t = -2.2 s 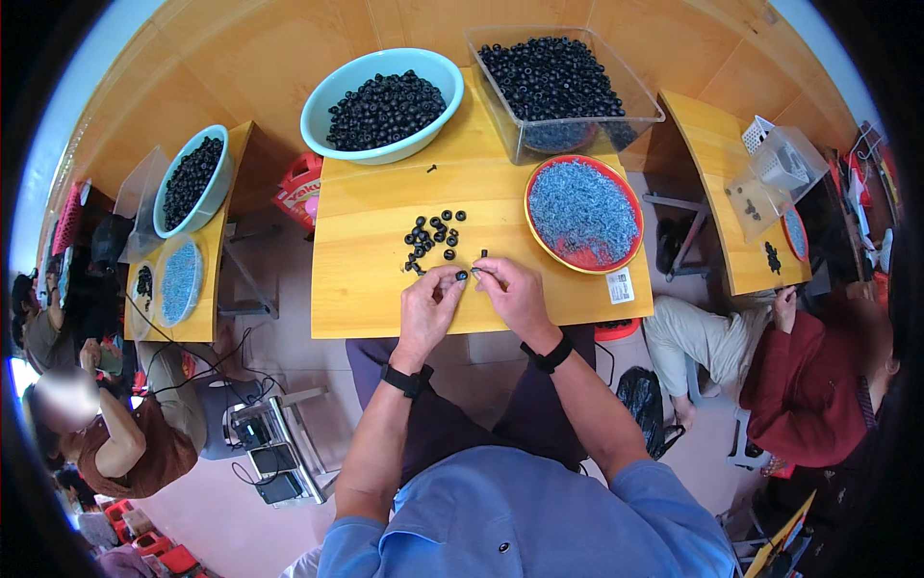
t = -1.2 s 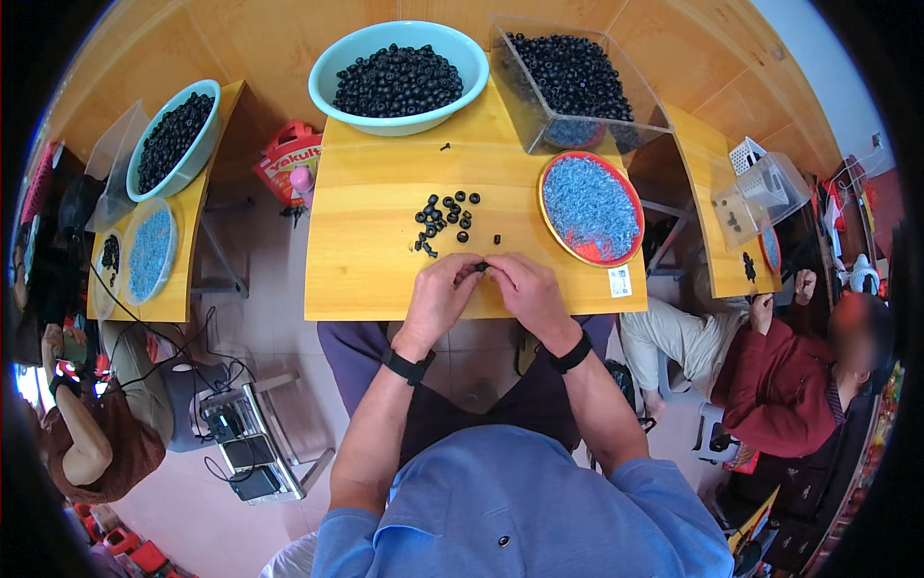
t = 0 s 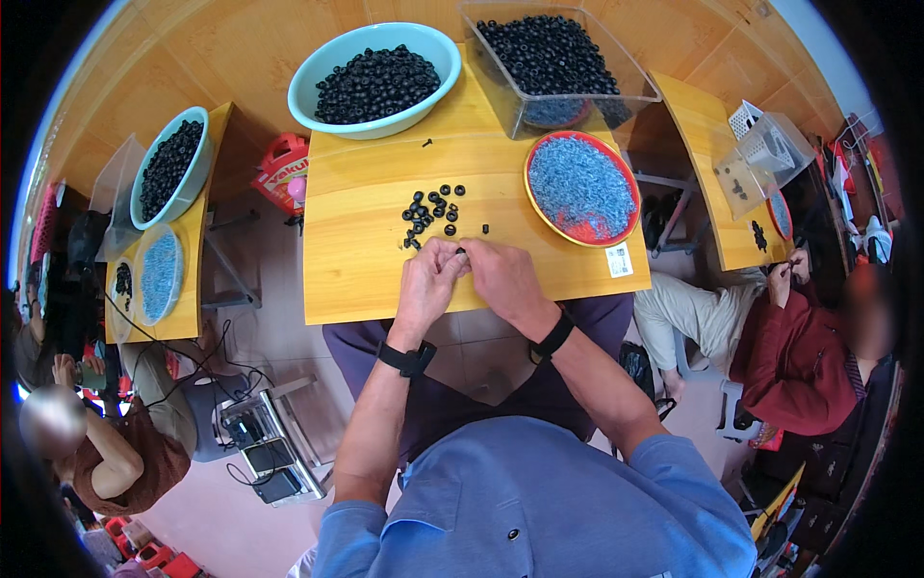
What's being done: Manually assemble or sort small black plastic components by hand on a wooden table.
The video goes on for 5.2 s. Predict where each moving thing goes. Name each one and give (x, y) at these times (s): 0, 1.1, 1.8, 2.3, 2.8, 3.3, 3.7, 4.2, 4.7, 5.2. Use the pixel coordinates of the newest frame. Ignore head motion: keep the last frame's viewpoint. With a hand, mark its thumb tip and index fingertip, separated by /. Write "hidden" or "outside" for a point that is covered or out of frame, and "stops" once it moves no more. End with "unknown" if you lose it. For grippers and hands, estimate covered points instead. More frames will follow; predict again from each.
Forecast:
black plastic wheel: (450, 230) (450, 230) (450, 230) (450, 230) (450, 230) (451, 231) (462, 242) (467, 252) stops
left hand: (463, 254)/(461, 255) (471, 263)/(464, 245) (468, 268)/(456, 259) (475, 265)/(463, 240) (441, 242)/(439, 239) (435, 243)/(431, 237) (453, 252)/(450, 241) (460, 257)/(458, 243) (463, 264)/(457, 251) (465, 264)/(460, 253)
right hand: (470, 259)/(465, 249) (470, 256)/(472, 250) (469, 261)/(473, 261) (491, 253)/(490, 249) (479, 182)/(476, 173) (456, 234)/(457, 227) (467, 243)/(468, 235) (480, 251)/(474, 243) (478, 257)/(476, 247) (600, 221)/(597, 220)

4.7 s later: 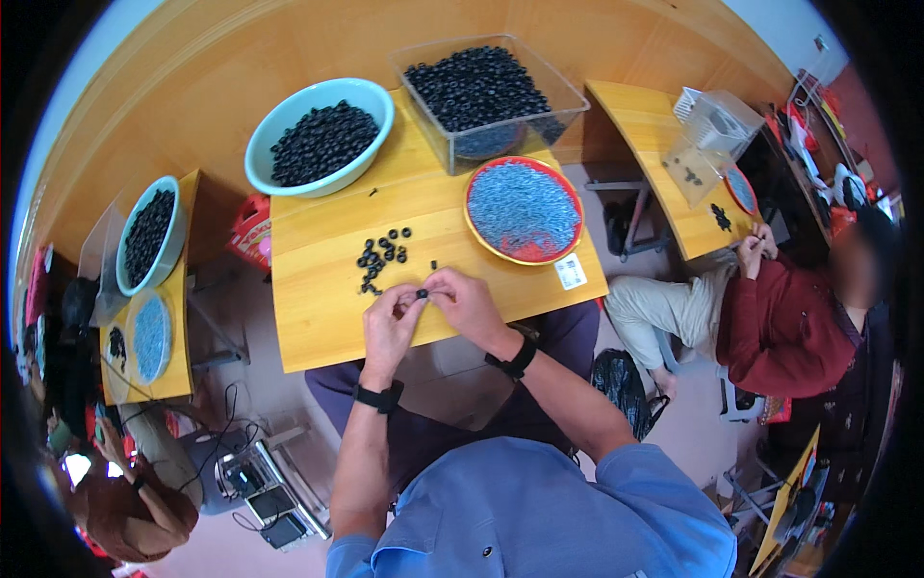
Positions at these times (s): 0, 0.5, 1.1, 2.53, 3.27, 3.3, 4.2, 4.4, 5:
right hand: (435, 292)/(431, 283) (546, 238)/(543, 238) (550, 239)/(546, 239) (429, 289)/(427, 283) (430, 296)/(426, 288) (429, 296)/(426, 288) (427, 295)/(428, 288) (432, 290)/(433, 284) (437, 286)/(435, 282)

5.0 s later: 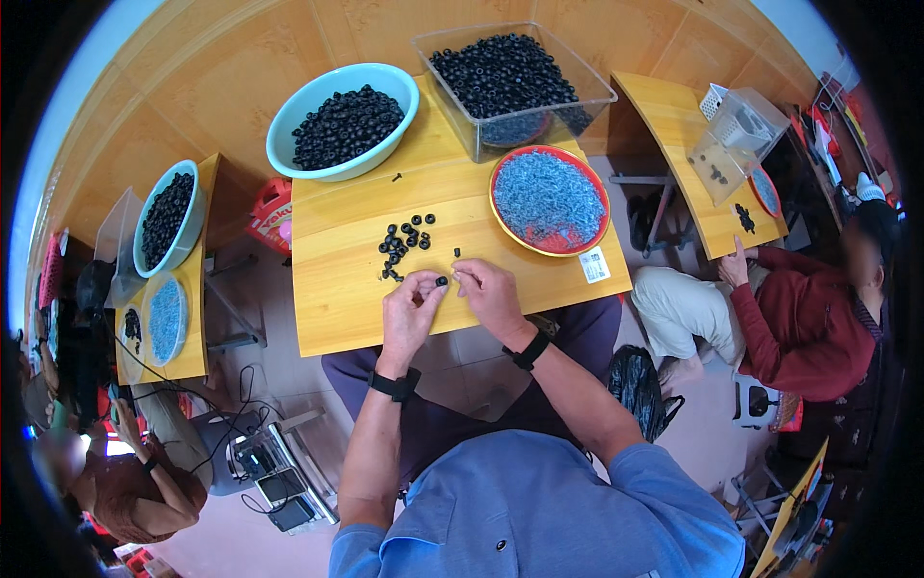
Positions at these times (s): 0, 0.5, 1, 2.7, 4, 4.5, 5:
small black plastic cylinder: (456, 251) (456, 251) (456, 251) hidden (452, 270) hidden hidden

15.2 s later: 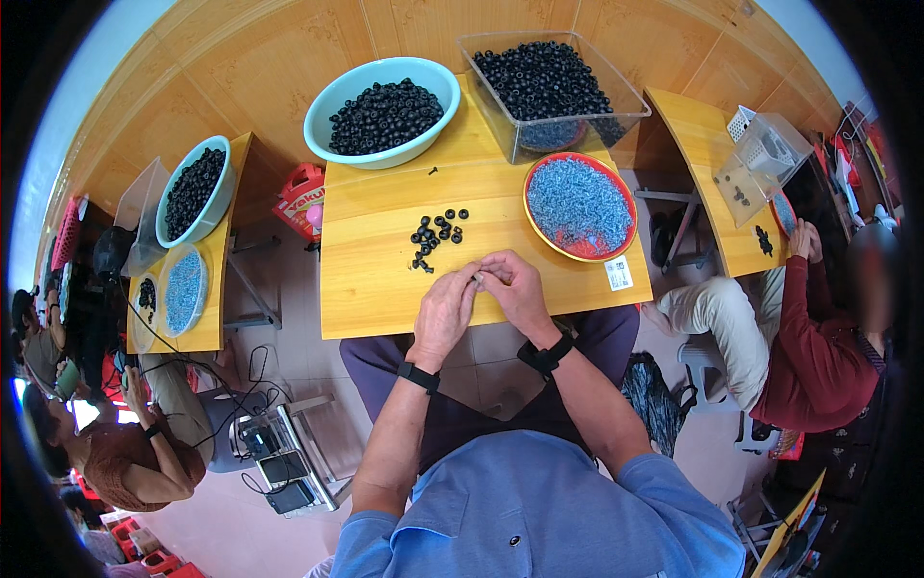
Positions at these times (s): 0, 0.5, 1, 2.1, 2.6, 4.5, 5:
right hand: (480, 275)/(482, 266) (479, 277)/(482, 269) (477, 278)/(480, 275) (475, 282)/(479, 281) (478, 277)/(482, 274) (473, 275)/(473, 272) (591, 232)/(590, 229)

